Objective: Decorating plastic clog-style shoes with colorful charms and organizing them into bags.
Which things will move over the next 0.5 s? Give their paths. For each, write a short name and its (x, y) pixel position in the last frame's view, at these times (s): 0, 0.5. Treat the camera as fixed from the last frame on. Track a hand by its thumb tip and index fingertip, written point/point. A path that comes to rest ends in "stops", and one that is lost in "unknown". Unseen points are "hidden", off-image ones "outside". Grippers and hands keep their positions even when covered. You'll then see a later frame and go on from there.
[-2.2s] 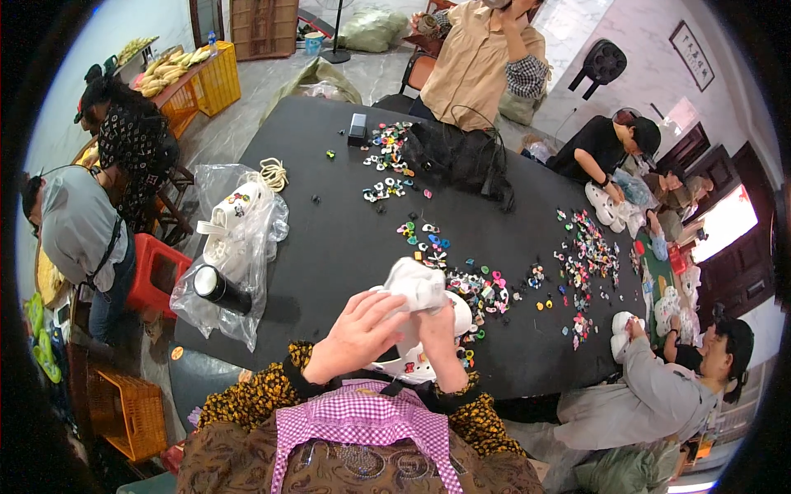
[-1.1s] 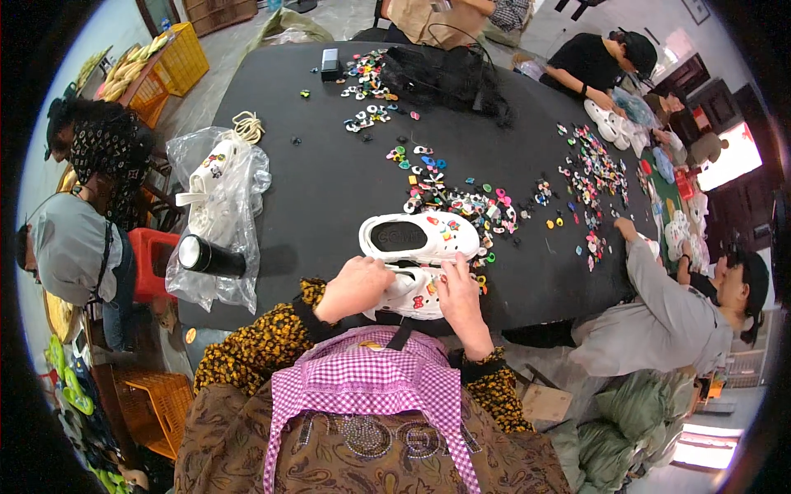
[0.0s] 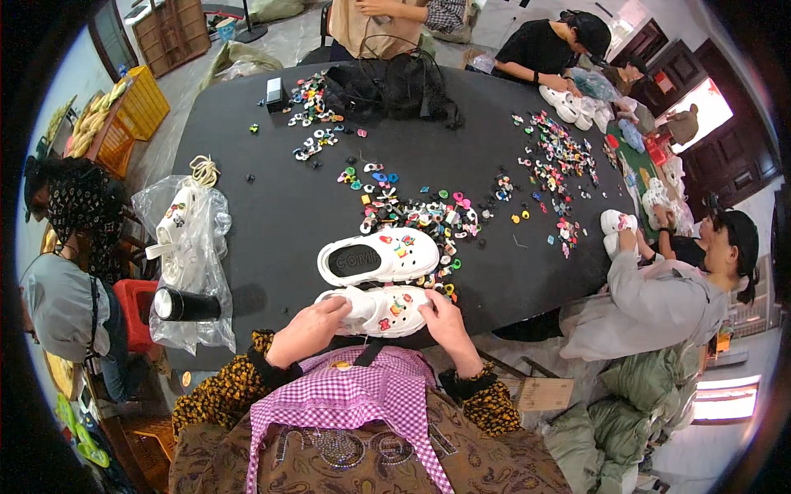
left hand: (340, 326)/(349, 306) (364, 320)/(367, 314)

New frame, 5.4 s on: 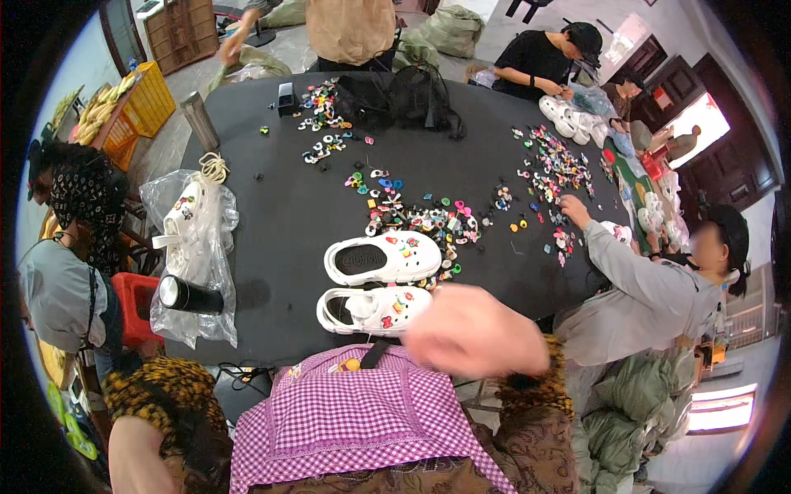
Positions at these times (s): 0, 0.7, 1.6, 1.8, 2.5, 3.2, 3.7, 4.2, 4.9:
white clog with charms: (374, 310) (374, 313) (372, 311) (388, 307) (510, 231) (497, 222) stops
white clog with charms: (383, 259) (383, 259) (386, 259) (415, 252) (546, 213) (532, 225) stops
right hand: (423, 352)/(424, 341) (379, 311)/(372, 292) (378, 289)/(382, 288) (418, 283)/(419, 283) (539, 220)/(539, 222) (492, 301)/(496, 297) (455, 336)/(480, 318) (462, 325)/(476, 316) (432, 457)/(432, 459)

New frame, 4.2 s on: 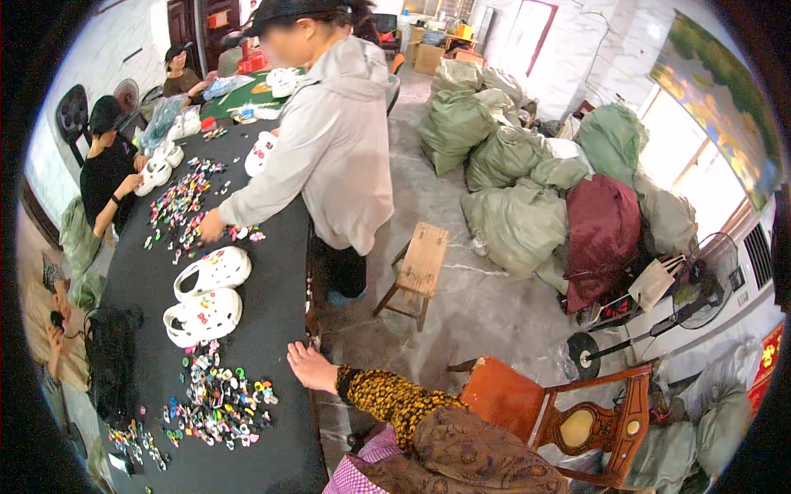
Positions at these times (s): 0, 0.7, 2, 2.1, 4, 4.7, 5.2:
left hand: outside (294, 482)/(296, 488) (367, 319)/(366, 322) (373, 317)/(372, 320) (401, 232)/(396, 235) (430, 145)/(429, 149) (430, 146)/(428, 149)
right hand: (300, 370)/(293, 353) (462, 384)/(465, 383) (499, 337)/(499, 341) (504, 332)/(504, 335) (486, 187)/(485, 191) (478, 112)/(482, 110) (462, 120)/(460, 120)

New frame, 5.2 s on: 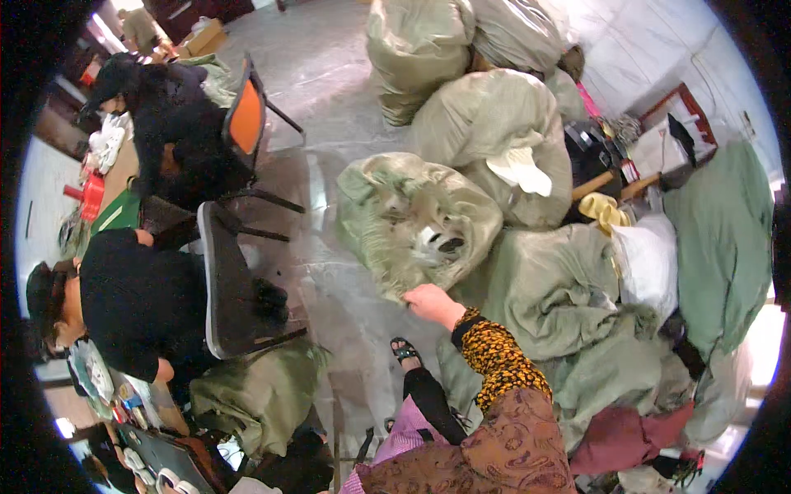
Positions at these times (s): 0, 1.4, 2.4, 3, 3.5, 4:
green woven sack of shoes: (417, 225) (394, 277) (393, 416) (396, 428) (396, 481) outside
left hand: (337, 462)/(337, 464) (341, 475)/(343, 477) outside outside outside outside
right hand: (413, 305)/(409, 301) (377, 376)/(391, 372) (410, 486)/(419, 478) (434, 485)/(436, 477) outside outside

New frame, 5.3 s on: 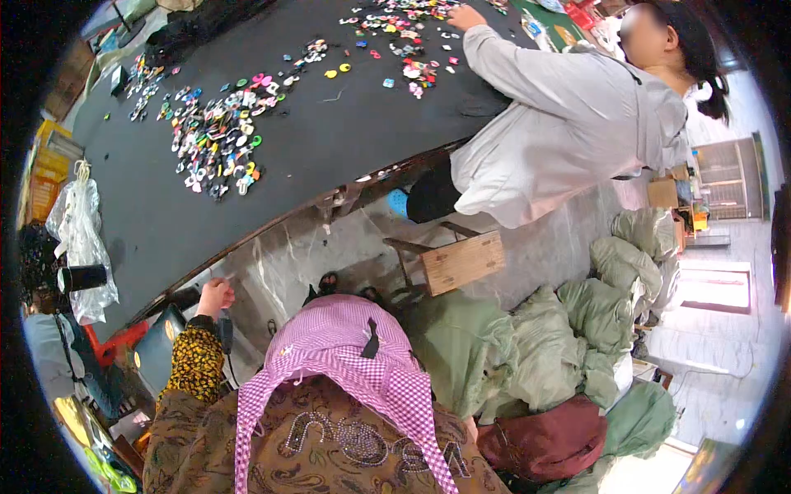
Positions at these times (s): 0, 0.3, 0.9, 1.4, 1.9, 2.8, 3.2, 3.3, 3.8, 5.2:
green woven sack of shoes: (460, 350) (445, 345) (447, 348) (440, 349) (444, 340) (461, 336) (452, 336) (442, 329) (392, 305) (393, 306)
left hand: (226, 284)/(230, 285) (215, 325)/(218, 326) (229, 287)/(232, 290) (226, 274)/(227, 279) (227, 284)/(227, 282) (208, 283)/(209, 285) (195, 286)/(199, 285) (191, 281)/(196, 280) (167, 268)/(172, 266) (197, 255)/(200, 250)
right hand: (461, 415)/(459, 411) (446, 404)/(438, 399) (448, 400)/(442, 392) (459, 404)/(452, 398) (477, 382)/(472, 374) (452, 351)/(444, 342) (443, 364)/(437, 353) (443, 363)/(437, 353) (421, 329)/(439, 321) (441, 337)/(436, 331)

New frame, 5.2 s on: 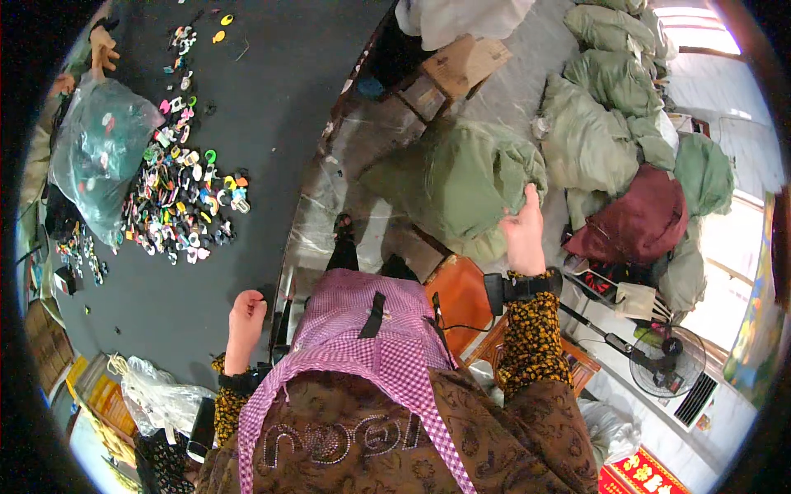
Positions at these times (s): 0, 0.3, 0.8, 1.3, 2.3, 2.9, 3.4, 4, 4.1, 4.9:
green woven sack of shoes: (463, 183) (458, 184) (452, 195) (427, 218) (422, 187) (444, 189) (439, 191) (448, 179) (454, 175) (425, 182)
left hand: (261, 303)/(258, 296) (265, 305)/(260, 297) (274, 295)/(270, 289) (274, 288)/(270, 286) (284, 265)/(280, 260) (373, 160)/(340, 146) (386, 168)/(366, 152) (338, 149)/(349, 145) (332, 142)/(342, 139) (328, 176)/(323, 156)
right hand: (528, 183)/(517, 179) (511, 200)/(501, 196) (503, 220)/(491, 209) (469, 179)/(458, 172) (456, 205)/(479, 183) (515, 208)/(511, 204) (511, 207)/(501, 204) (555, 175)/(543, 171) (561, 166)/(550, 161) (525, 175)/(533, 165)

